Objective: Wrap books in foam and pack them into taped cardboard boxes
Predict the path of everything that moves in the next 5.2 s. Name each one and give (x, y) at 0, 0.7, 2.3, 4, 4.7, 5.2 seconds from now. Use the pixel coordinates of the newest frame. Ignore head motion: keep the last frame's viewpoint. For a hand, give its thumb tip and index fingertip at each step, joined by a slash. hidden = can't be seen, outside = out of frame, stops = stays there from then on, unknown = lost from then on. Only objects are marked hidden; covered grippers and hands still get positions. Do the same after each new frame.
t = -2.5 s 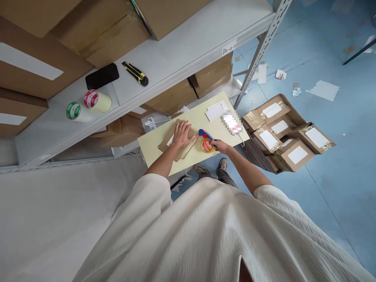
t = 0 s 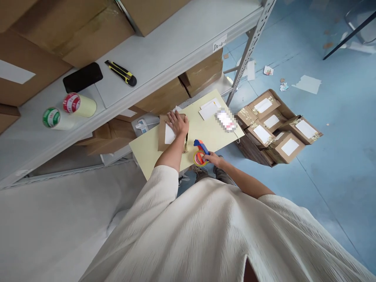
orange and blue tape dispenser: (201, 152) (206, 148) (206, 145) (185, 68) (166, 48) (167, 45)
left hand: (186, 117)/(175, 109) (191, 146)/(191, 133) (188, 130)/(183, 118) (170, 154)/(167, 144) (169, 155)/(164, 148) (158, 145)/(152, 139)
right hand: (200, 158)/(202, 155) (206, 153)/(208, 151) (210, 149)/(208, 145) (190, 79)/(196, 68) (176, 57)/(167, 36) (176, 133)/(179, 125)

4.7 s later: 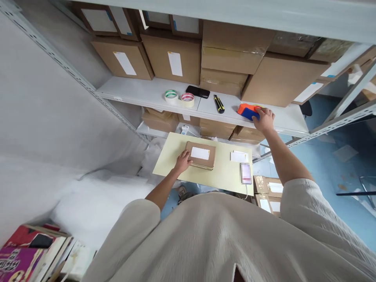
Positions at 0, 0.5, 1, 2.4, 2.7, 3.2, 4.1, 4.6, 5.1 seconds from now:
white shipping label: (239, 157) (239, 157) (239, 157) (239, 157) (239, 157) (239, 157) (239, 153) (230, 154) (225, 154)
left hand: (191, 161)/(191, 153) (190, 149)/(189, 142) (189, 144)/(188, 136) (198, 150)/(199, 141) (220, 157)/(224, 152) (225, 166)/(229, 164) (229, 164)/(231, 162) (229, 150)/(227, 145) (224, 151)/(222, 145)
right hand: (252, 118)/(254, 108) (212, 151)/(215, 148) (212, 147)/(218, 145) (224, 158)/(225, 160) (236, 164)/(234, 162) (236, 162)/(233, 158) (243, 155)/(247, 150) (233, 157)/(231, 154) (230, 160)/(229, 153)

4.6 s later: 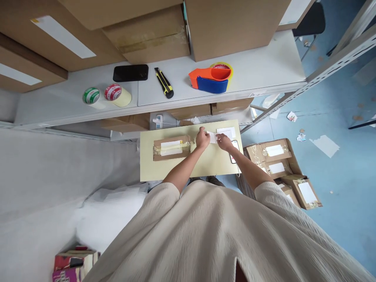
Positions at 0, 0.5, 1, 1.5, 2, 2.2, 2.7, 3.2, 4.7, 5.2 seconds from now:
white shipping label: (212, 138) (208, 138) (209, 140) (212, 139) (212, 138) (211, 138) (205, 139) (203, 135) (137, 168) (133, 166)
left hand: (208, 135)/(206, 129) (204, 137)/(201, 129) (200, 141)/(201, 134) (208, 140)/(208, 135) (208, 136)/(208, 134) (206, 136)/(208, 133) (203, 137)/(205, 131) (199, 132)/(200, 125) (135, 165)/(141, 160) (132, 164)/(136, 161)
right hand: (217, 140)/(215, 136) (216, 142)/(213, 133) (217, 135)/(217, 136) (217, 136)/(217, 137) (216, 135)/(217, 137) (215, 135)/(217, 136) (216, 135)/(217, 136) (216, 136)/(217, 137) (128, 171)/(136, 167) (130, 165)/(135, 164)

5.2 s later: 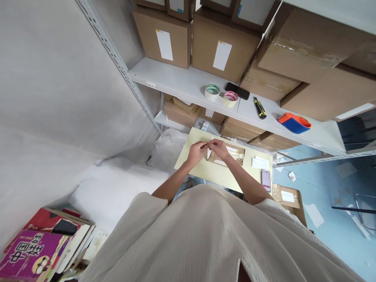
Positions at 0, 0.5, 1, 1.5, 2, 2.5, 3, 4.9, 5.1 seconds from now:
white shipping label: (208, 147) (198, 148) (156, 146) (148, 150) (177, 143) (218, 141) (230, 150) (227, 151) (227, 152)
left hand: (207, 146)/(210, 145) (194, 143)/(194, 145) (142, 146)/(143, 149) (142, 149)/(145, 153) (170, 138)/(170, 141) (209, 137)/(207, 133) (221, 149)/(221, 143) (213, 154)/(211, 144) (215, 156)/(212, 143)
right hand: (209, 146)/(210, 147) (200, 143)/(201, 145) (189, 133)/(192, 135) (170, 141)/(171, 140) (184, 146)/(185, 142) (225, 144)/(227, 144) (238, 151)/(238, 147) (237, 158)/(238, 158) (236, 161)/(237, 159)

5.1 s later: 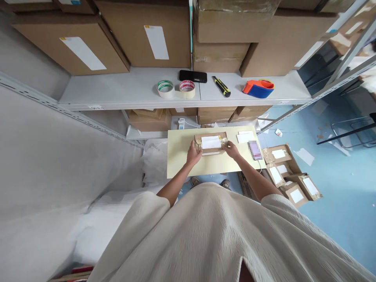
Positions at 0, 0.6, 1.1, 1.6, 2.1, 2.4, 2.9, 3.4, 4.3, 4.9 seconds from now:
small taped cardboard box: (210, 143) (253, 138) (303, 153) (313, 163) (298, 164) (293, 165) (294, 166) (294, 166) (294, 166) hidden
white shipping label: (210, 142) (253, 138) (305, 153) (316, 162) (300, 164) (294, 164) (294, 166) (294, 166) (294, 166) hidden
left hand: (201, 150)/(193, 140) (236, 145)/(230, 130) (283, 153)/(283, 137) (296, 156)/(296, 145) (290, 172)/(282, 162) (283, 171)/(277, 167) (277, 168)/(276, 166) (270, 156)/(270, 155) (223, 155)/(222, 153) (193, 209)/(191, 209)
right hand: (222, 146)/(223, 144) (264, 147)/(265, 141) (311, 164)/(312, 159) (317, 174)/(318, 172) (302, 165)/(306, 163) (287, 171)/(288, 169) (283, 171)/(289, 171) (281, 168)/(280, 169) (241, 150)/(237, 148) (206, 179)/(202, 180)

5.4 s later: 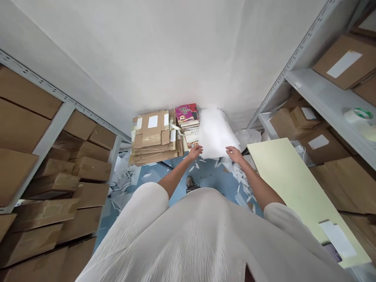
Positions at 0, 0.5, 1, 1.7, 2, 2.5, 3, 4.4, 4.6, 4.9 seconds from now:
purple book: (184, 114) (184, 114) (184, 114) (182, 114) (184, 115) (202, 119) (255, 140) (294, 175) (290, 176) (290, 177)
left hand: (203, 149)/(202, 148) (190, 140)/(189, 140) (185, 146)/(185, 145) (176, 125)/(177, 124) unknown
right hand: (226, 151)/(224, 149) (212, 143)/(210, 142) (205, 145)/(202, 144) (189, 123)/(191, 120) (189, 124)/(192, 121) (208, 126)/(211, 126) (256, 151)/(257, 151) (285, 184)/(287, 186) (290, 189)/(289, 190) (291, 188)/(289, 188)

